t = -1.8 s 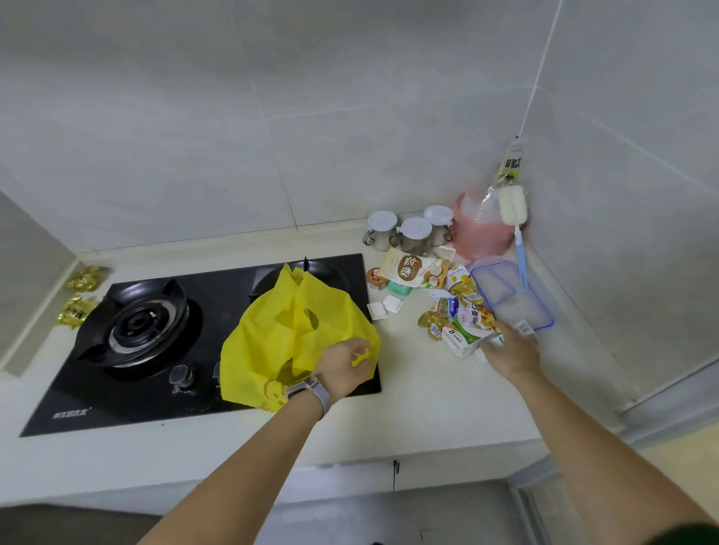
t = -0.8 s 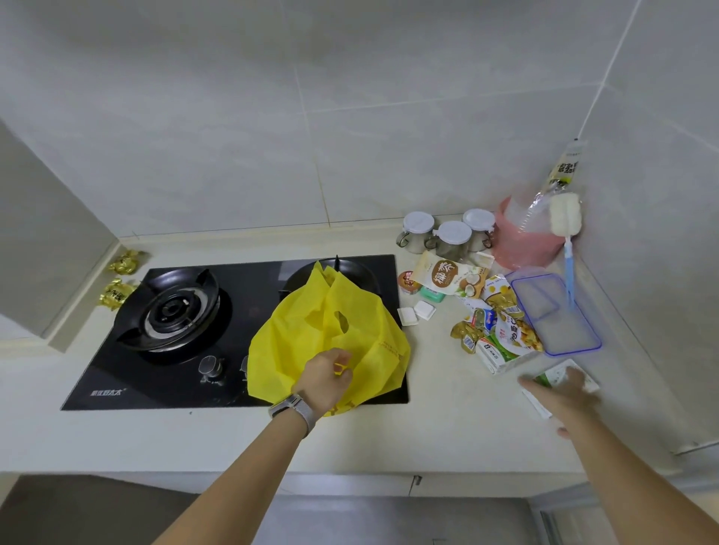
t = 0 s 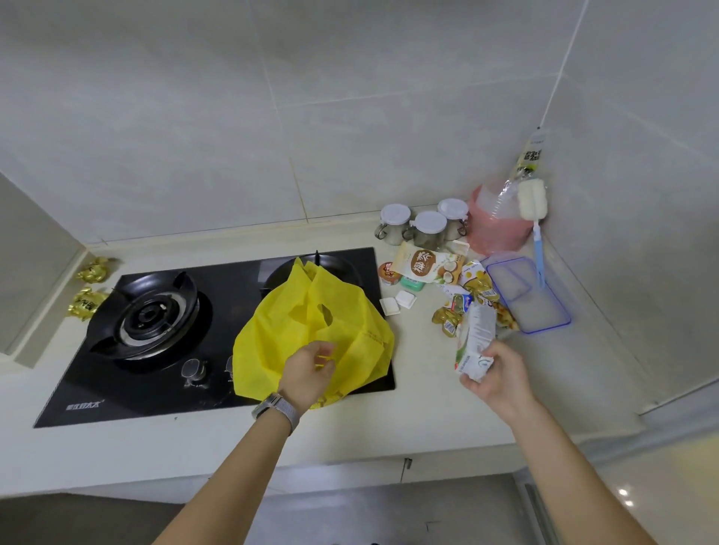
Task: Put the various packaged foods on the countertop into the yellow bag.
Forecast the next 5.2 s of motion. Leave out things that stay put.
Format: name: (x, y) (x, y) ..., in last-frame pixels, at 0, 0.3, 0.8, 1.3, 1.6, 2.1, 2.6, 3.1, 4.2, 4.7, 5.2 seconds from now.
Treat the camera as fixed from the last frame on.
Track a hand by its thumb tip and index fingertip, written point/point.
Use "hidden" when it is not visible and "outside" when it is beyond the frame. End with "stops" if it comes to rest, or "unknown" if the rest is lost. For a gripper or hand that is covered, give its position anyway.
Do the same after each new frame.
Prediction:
yellow bag: (312, 333) (310, 334) (304, 333) (290, 360) (325, 354) (350, 351) (337, 355) (358, 362) (376, 359) (390, 353) (393, 356)
white and green milk carton: (475, 340) (406, 354) (292, 368) (343, 371) (365, 348) (307, 376) (384, 354) (375, 357) (413, 359) (421, 357) (421, 357)
left hand: (330, 360)/(333, 346) (291, 363)/(289, 345) (297, 388)/(303, 367) (211, 345)/(203, 355) (262, 348)/(257, 373) (275, 384)/(279, 373) (272, 372)/(254, 326) (359, 451)/(356, 433) (334, 354)/(356, 356) (351, 327)/(374, 336) (348, 356)/(357, 326)
right hand: (476, 354)/(468, 339) (418, 339)/(391, 345) (300, 342)/(286, 376) (354, 349)/(345, 374) (376, 327)/(366, 353) (314, 354)/(307, 391) (396, 333)/(381, 356) (386, 338)/(369, 366) (418, 356)/(419, 369) (487, 335)/(488, 338) (467, 335)/(480, 301)

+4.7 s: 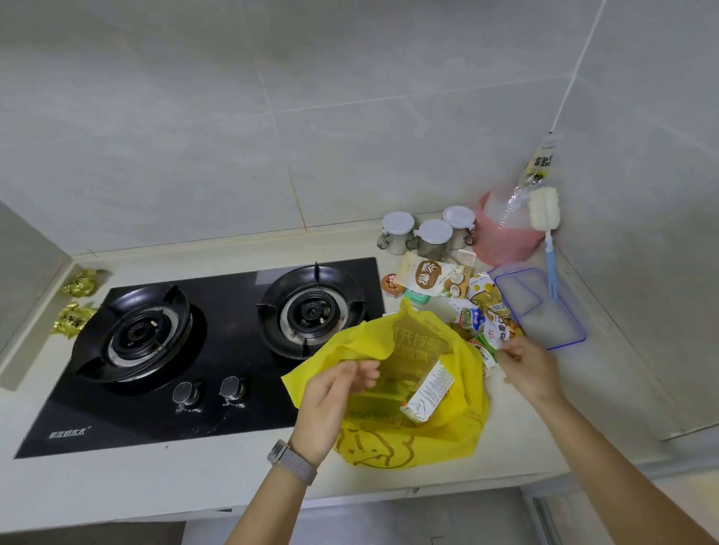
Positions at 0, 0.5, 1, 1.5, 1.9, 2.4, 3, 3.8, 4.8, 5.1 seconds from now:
yellow bag: (399, 388) (400, 386) (397, 391) (391, 392) (383, 393) (388, 397) (389, 401) (380, 401) (326, 414) (345, 414)
white and green milk carton: (428, 392) (428, 392) (428, 392) (428, 392) (428, 392) (428, 392) (429, 396) (425, 387) (358, 412) (358, 412)
white and yellow snack packet: (500, 329) (489, 333) (502, 318) (503, 341) (414, 396) (379, 395) (331, 430) stops
left hand: (355, 359)/(381, 368) (352, 387)/(361, 352) (358, 401)/(366, 379) (348, 397)/(356, 380) (339, 401)/(351, 387) (332, 417)/(345, 403) (349, 426)/(348, 393) (314, 403)/(280, 363) (255, 384)/(246, 390) (302, 405)/(318, 409)
right hand: (499, 358)/(500, 361) (476, 355)/(489, 317) (505, 333)/(504, 321) (496, 351)/(500, 337) (410, 401)/(414, 387) (382, 405)/(387, 387) (424, 423)/(422, 402) (412, 382)/(451, 359) (397, 367)/(402, 348) (435, 384)/(427, 360)

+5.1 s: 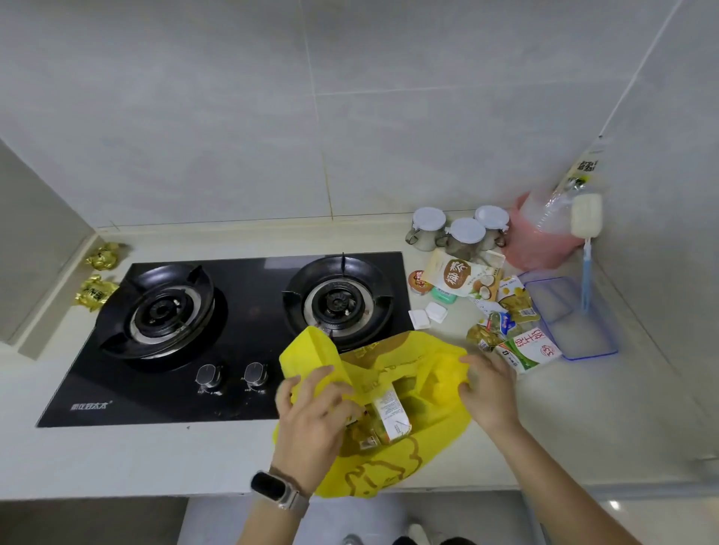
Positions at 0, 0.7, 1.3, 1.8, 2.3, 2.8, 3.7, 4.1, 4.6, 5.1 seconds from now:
yellow bag: (376, 410) (393, 411) (396, 410) (397, 410) (390, 408) (380, 410) (392, 408) (394, 405) (392, 405) (374, 411)
white and green milk carton: (528, 349) (528, 349) (532, 346) (511, 332) (381, 410) (351, 405) (366, 415) stops
white and gold snack packet: (483, 336) (483, 336) (483, 336) (483, 336) (483, 336) (483, 336) (478, 331) (473, 336) (480, 326) (417, 373)
left hand: (338, 399)/(355, 405) (352, 435)/(339, 391) (357, 434)/(356, 395) (355, 432)/(342, 388) (341, 436)/(307, 378) (324, 447)/(291, 383) (345, 424)/(321, 370) (344, 411)/(319, 361) (339, 412)/(314, 365) (328, 420)/(307, 377)
right hand: (464, 387)/(457, 362) (472, 372)/(473, 379) (523, 370)/(499, 336) (491, 350)/(513, 319) (369, 384)/(364, 395) (326, 390)/(351, 393) (468, 339)/(478, 313) (468, 354)/(469, 326) (475, 337)/(474, 324) (439, 359)/(435, 355)

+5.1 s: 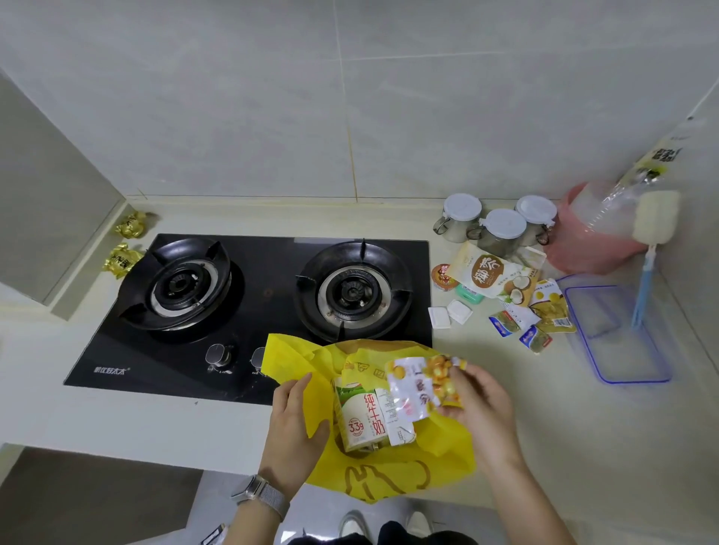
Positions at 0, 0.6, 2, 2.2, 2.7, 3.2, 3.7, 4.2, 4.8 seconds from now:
yellow bag: (376, 416) (379, 417) (396, 416) stops
white and gold snack packet: (425, 385) (361, 410) stops
small blue-labelled food tub: (536, 338) (536, 338) (529, 339) (525, 342) (515, 350) (365, 422) (371, 417) (396, 418) (406, 417)
left hand: (327, 420)/(309, 372) (308, 428)/(293, 387) (333, 409)/(317, 369) (335, 408)/(317, 368) (333, 407)/(313, 369) (337, 409)/(319, 371) (330, 418)/(310, 379) (332, 418)/(313, 379) (338, 411)/(317, 376)
right hand: (452, 372)/(448, 367) (384, 421)/(390, 406) (510, 353)/(523, 323) (503, 350)/(520, 320) (505, 361)/(515, 336) (357, 429)/(350, 410) (364, 425)/(358, 408) (383, 428)/(389, 379) (495, 335)/(494, 316)

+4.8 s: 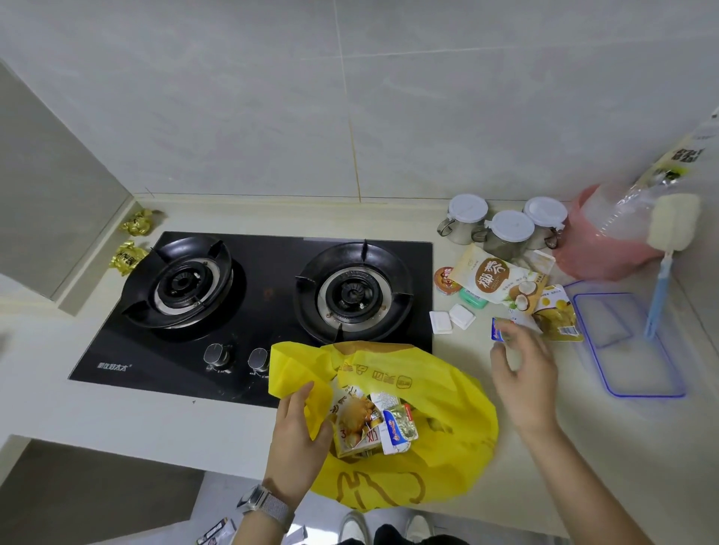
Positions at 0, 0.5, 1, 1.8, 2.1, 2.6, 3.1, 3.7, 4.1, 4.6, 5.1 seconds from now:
yellow bag: (391, 423) (396, 419) (398, 417) (398, 415) (398, 415) (395, 418) (374, 421) (374, 420) (366, 415) (367, 413) (371, 402)
long white stick sachet: (525, 320) (525, 320) (516, 321) (506, 329) (499, 313) (481, 328) (403, 348) (358, 359) (356, 372) (364, 375) (364, 375)
left hand: (330, 417)/(311, 380) (330, 409)/(312, 373) (334, 402)/(314, 367) (332, 395)/(315, 360) (332, 393)/(315, 359) (331, 396)/(314, 360) (313, 402)/(315, 395) (279, 389)/(287, 390) (264, 393)/(278, 392) (250, 387)/(264, 384) (300, 384)/(303, 377)
right hand: (494, 345)/(495, 324) (479, 353)/(482, 325) (521, 339)/(517, 319) (504, 343)/(500, 322) (502, 328)/(502, 322) (474, 345)/(462, 328) (404, 346)/(387, 344) (352, 364)/(352, 347) (370, 373)/(368, 366) (393, 366)/(389, 346) (449, 326)/(441, 319)

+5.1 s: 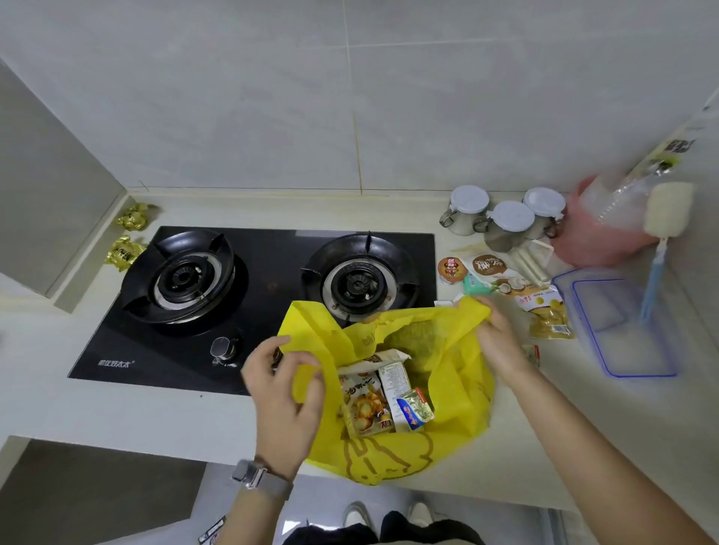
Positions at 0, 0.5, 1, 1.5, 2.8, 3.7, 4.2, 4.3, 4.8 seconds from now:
yellow bag: (388, 388) (394, 397) (388, 396) (384, 398) (393, 396) (395, 395) (385, 401) (382, 400) (373, 402)
white and yellow snack packet: (545, 311) (545, 311) (545, 311) (545, 311) (544, 310) (527, 321) (459, 340) (435, 351) (376, 392)
small blue-labelled food tub: (532, 355) (528, 360) (522, 367) (423, 378) (384, 393) (384, 393) (384, 393) (384, 393) hidden
left hand: (321, 371)/(322, 364) (349, 397)/(351, 372) (341, 406)/(346, 383) (340, 399)/(350, 380) (342, 395)/(352, 378) (349, 391)/(356, 373) (334, 399)/(342, 382) (329, 399)/(337, 381) (302, 423)/(300, 402)
right hand: (458, 313)/(451, 306) (531, 374)/(519, 358) (510, 372)/(506, 363) (404, 392)/(422, 372) (540, 346)/(553, 324) (526, 331)/(530, 330) (473, 344)/(465, 339) (447, 356)/(441, 356) (386, 387)/(385, 390)

